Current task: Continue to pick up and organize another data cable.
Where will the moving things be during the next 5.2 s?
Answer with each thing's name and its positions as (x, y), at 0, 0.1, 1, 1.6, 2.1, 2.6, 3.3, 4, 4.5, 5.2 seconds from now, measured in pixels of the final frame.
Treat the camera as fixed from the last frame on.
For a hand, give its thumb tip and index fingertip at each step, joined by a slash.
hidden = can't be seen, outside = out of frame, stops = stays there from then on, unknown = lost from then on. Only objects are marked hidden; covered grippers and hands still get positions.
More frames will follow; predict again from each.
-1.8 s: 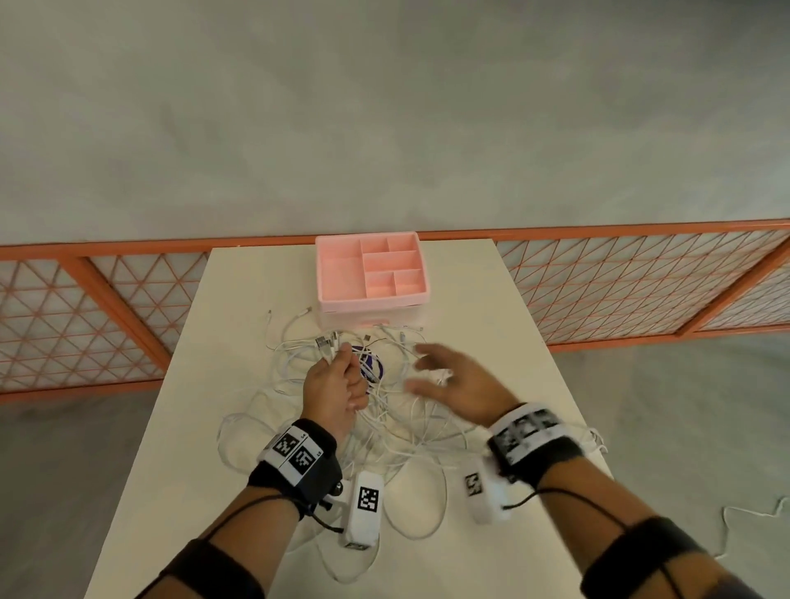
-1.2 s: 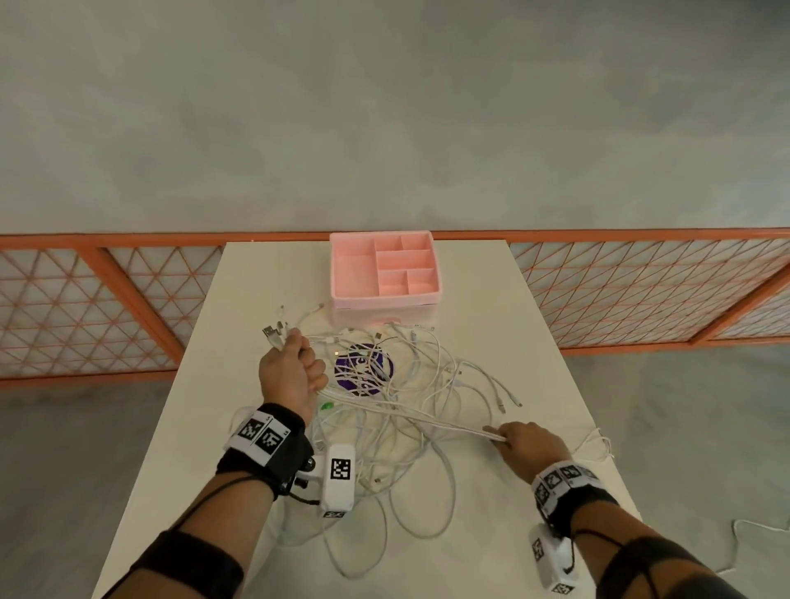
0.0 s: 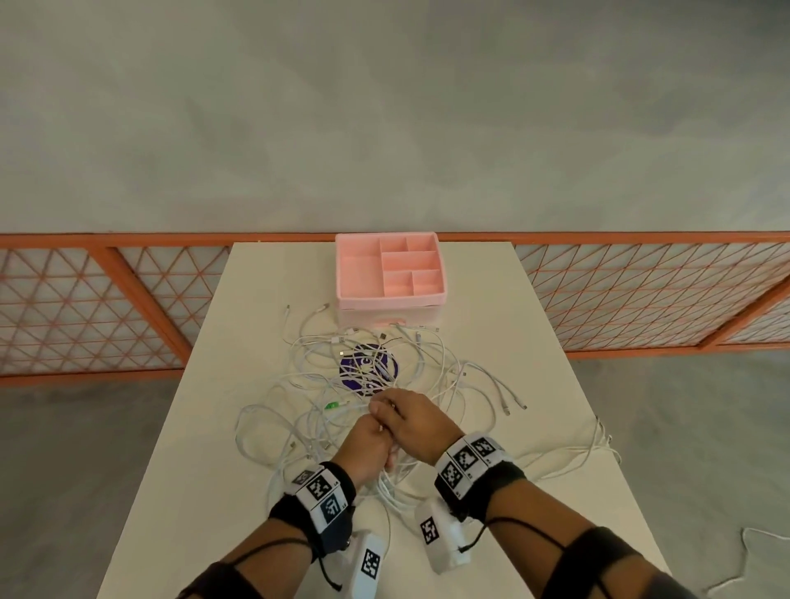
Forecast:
bundle of white data cables: (389, 475) (388, 476) (376, 417) (395, 443) (376, 452) (366, 452) (401, 421) (384, 395) (401, 434) (406, 459)
white data cable: hidden hidden hidden hidden hidden (392, 380) (404, 285) (459, 282) (406, 355) (499, 287)
left hand: (385, 437)/(395, 450) (384, 441)/(393, 446) (369, 377)/(377, 390) (339, 381)/(351, 389) (336, 382)/(351, 391) (330, 379)/(342, 390) (383, 344)/(398, 354) (347, 314)/(361, 312) (393, 351)/(400, 359) (377, 362)/(384, 368)
right hand: (374, 403)/(370, 412) (374, 407)/(368, 408) (379, 429)/(381, 454) (435, 459)/(454, 479) (410, 381)/(408, 379) (403, 394)/(391, 379) (424, 266)/(426, 255) (521, 313)/(519, 309) (405, 348)/(409, 355) (534, 266)/(519, 259)

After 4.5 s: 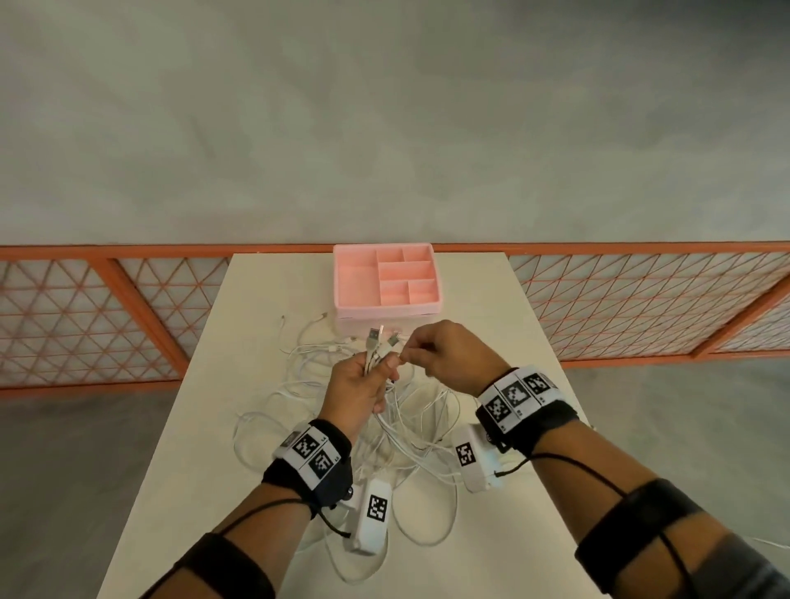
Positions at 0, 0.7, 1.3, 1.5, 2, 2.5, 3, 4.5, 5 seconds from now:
bundle of white data cables: (397, 438) (403, 463) (384, 467) (388, 471) (397, 464) (386, 441) (389, 462) (388, 455) (386, 433)
white data cable: (402, 361) (492, 294) (399, 351) (437, 314) (479, 294) (398, 364) (433, 262) (459, 218) (450, 339)
left hand: (390, 357)/(396, 365) (374, 368)/(381, 373) (385, 387)/(385, 396) (375, 391)/(374, 397) (378, 382)/(377, 393) (387, 364)/(388, 376) (381, 379)/(380, 388) (359, 381)/(356, 385) (372, 353)/(371, 348)
right hand: (401, 353)/(406, 360) (524, 274)/(510, 268) (408, 338)/(409, 348) (458, 294)/(459, 302) (537, 316)/(532, 297) (395, 363)/(406, 372) (457, 221)/(456, 233) (496, 183)/(486, 186) (463, 299)/(460, 266)

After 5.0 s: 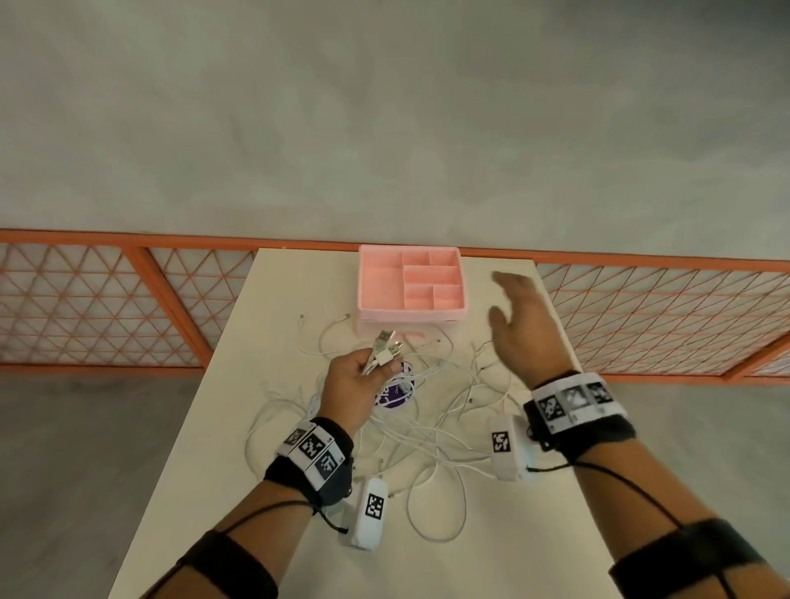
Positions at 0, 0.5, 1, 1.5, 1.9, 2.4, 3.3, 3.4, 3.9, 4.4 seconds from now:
bundle of white data cables: (407, 445) (389, 450) (404, 456) (395, 446) (389, 453) (398, 452) (402, 450) (400, 452) (398, 455) (392, 407)
white data cable: (479, 352) (392, 318) (484, 273) (406, 360) (412, 320) (389, 379) hidden hidden hidden hidden
left hand: (397, 360)/(396, 356) (386, 386)/(385, 382) (376, 372)/(373, 374) (394, 369)/(395, 370) (374, 359)/(378, 381) (372, 360)/(398, 379) (403, 383)/(415, 416) (402, 387)/(408, 415) (397, 400)/(409, 409) (319, 335)/(329, 337)
right hand: (496, 311)/(494, 277) (404, 295)/(404, 308) (521, 262)/(508, 267) (402, 360)/(404, 368) (428, 323)/(418, 332) (400, 391)/(392, 400) (405, 368)/(388, 351) (402, 375)/(385, 365) (386, 375)/(380, 350) (446, 425)/(473, 443)

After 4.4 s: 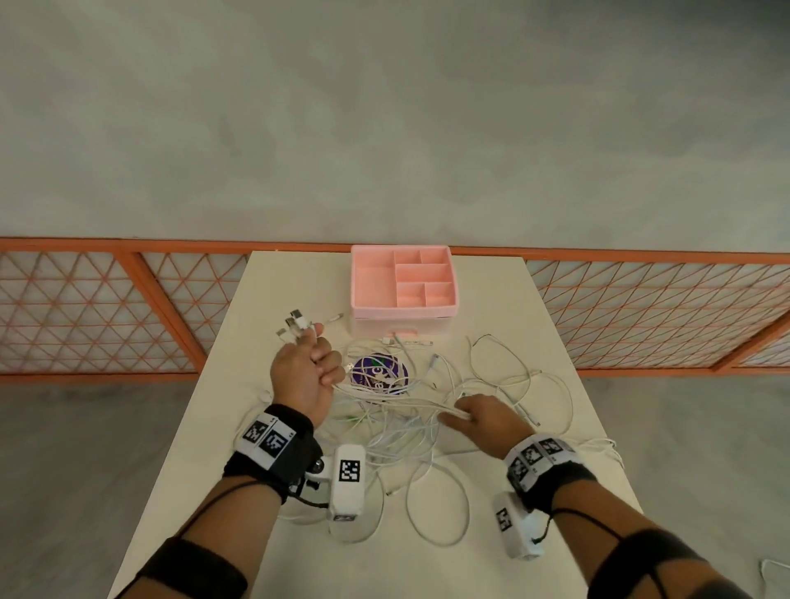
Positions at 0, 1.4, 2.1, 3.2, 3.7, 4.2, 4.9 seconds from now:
bundle of white data cables: (385, 400) (421, 466) (414, 455) (419, 486) (377, 482) (376, 447) (372, 436)
pale blue data cable: (434, 373) (434, 373) (434, 373) (434, 373) (407, 407) (382, 339) (354, 322)
left hand: (312, 332)/(322, 332) (335, 358)/(347, 363) (374, 359)/(380, 364) (345, 381)/(357, 386) (333, 394)/(344, 400) (353, 361)/(364, 374) (365, 352)/(375, 355)
right hand: (439, 417)/(465, 433) (597, 505)/(617, 494) (484, 429)/(486, 394) (567, 492)/(561, 471) (411, 429)/(408, 434) (392, 330)/(397, 313) (361, 308)/(355, 297)

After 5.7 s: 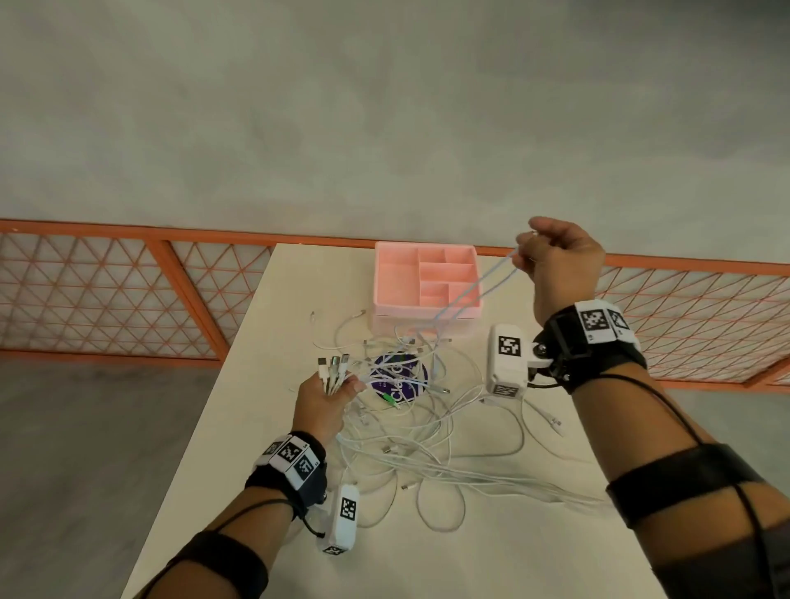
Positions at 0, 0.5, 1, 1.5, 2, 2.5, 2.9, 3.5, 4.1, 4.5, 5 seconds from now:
bundle of white data cables: (407, 466) (409, 467) (392, 460) (398, 447) (411, 468) (413, 436) (405, 467) (406, 449) (398, 418) (404, 426) (397, 440)
pale blue data cable: (481, 282) (487, 361) (396, 382) (398, 353) (488, 178) (425, 344) (419, 358) (394, 388) (449, 390) (460, 414) (380, 382)
left hand: (361, 382)/(353, 384) (371, 380)/(370, 376) (372, 376)/(375, 367) (393, 364)/(385, 361) (363, 388)/(362, 391) (393, 336)/(397, 334) (416, 381)/(418, 384) (380, 359)/(391, 363) (315, 314)/(331, 315) (333, 323)/(346, 320) (357, 346)/(371, 348)
right hand: (526, 243)/(531, 225) (499, 336)/(500, 334) (397, 373)/(408, 387) (394, 328)/(399, 353) (556, 165)/(545, 180) (426, 347)/(425, 351) (426, 347)/(419, 349) (405, 400)/(405, 402) (555, 435)/(557, 438) (531, 414)/(530, 415) (389, 394)/(395, 403)

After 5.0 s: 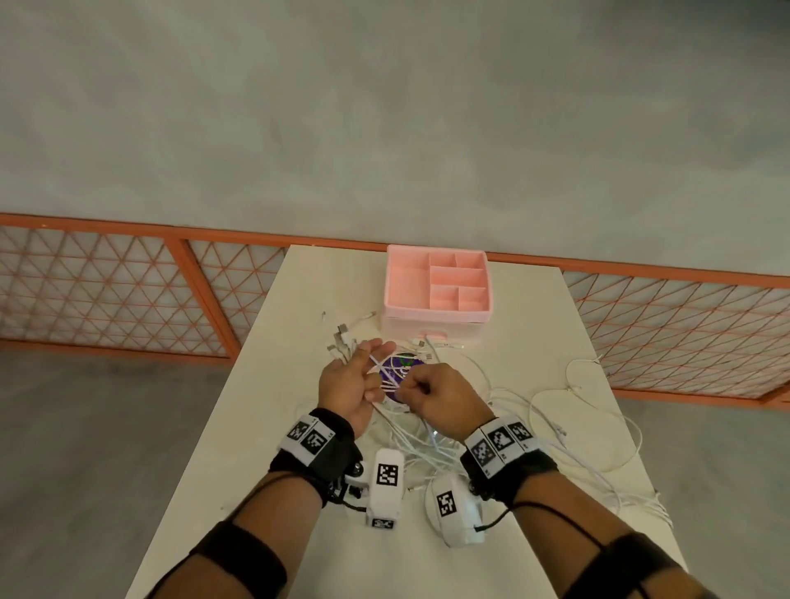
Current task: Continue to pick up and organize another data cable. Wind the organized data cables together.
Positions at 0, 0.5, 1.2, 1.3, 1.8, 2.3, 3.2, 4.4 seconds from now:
bundle of white data cables: (405, 438) (405, 445) (412, 452) (407, 447) (406, 447) (420, 449) (433, 383) (440, 486)
pale blue data cable: (390, 379) (412, 427) (434, 415) hidden hidden hidden hidden hidden
left hand: (367, 345)/(382, 347) (349, 344)/(365, 350) (384, 336)/(402, 350) (403, 347)/(417, 361) (421, 396)/(422, 407) (400, 342)/(405, 361) (316, 297)/(328, 308) (382, 360)/(385, 373)
right hand: (398, 392)/(404, 401) (426, 444)/(436, 449) (435, 398)/(450, 415) (437, 359)/(435, 358) (409, 358)/(389, 352) (389, 399)/(390, 396) (545, 427)/(572, 443) (579, 509)/(594, 485)

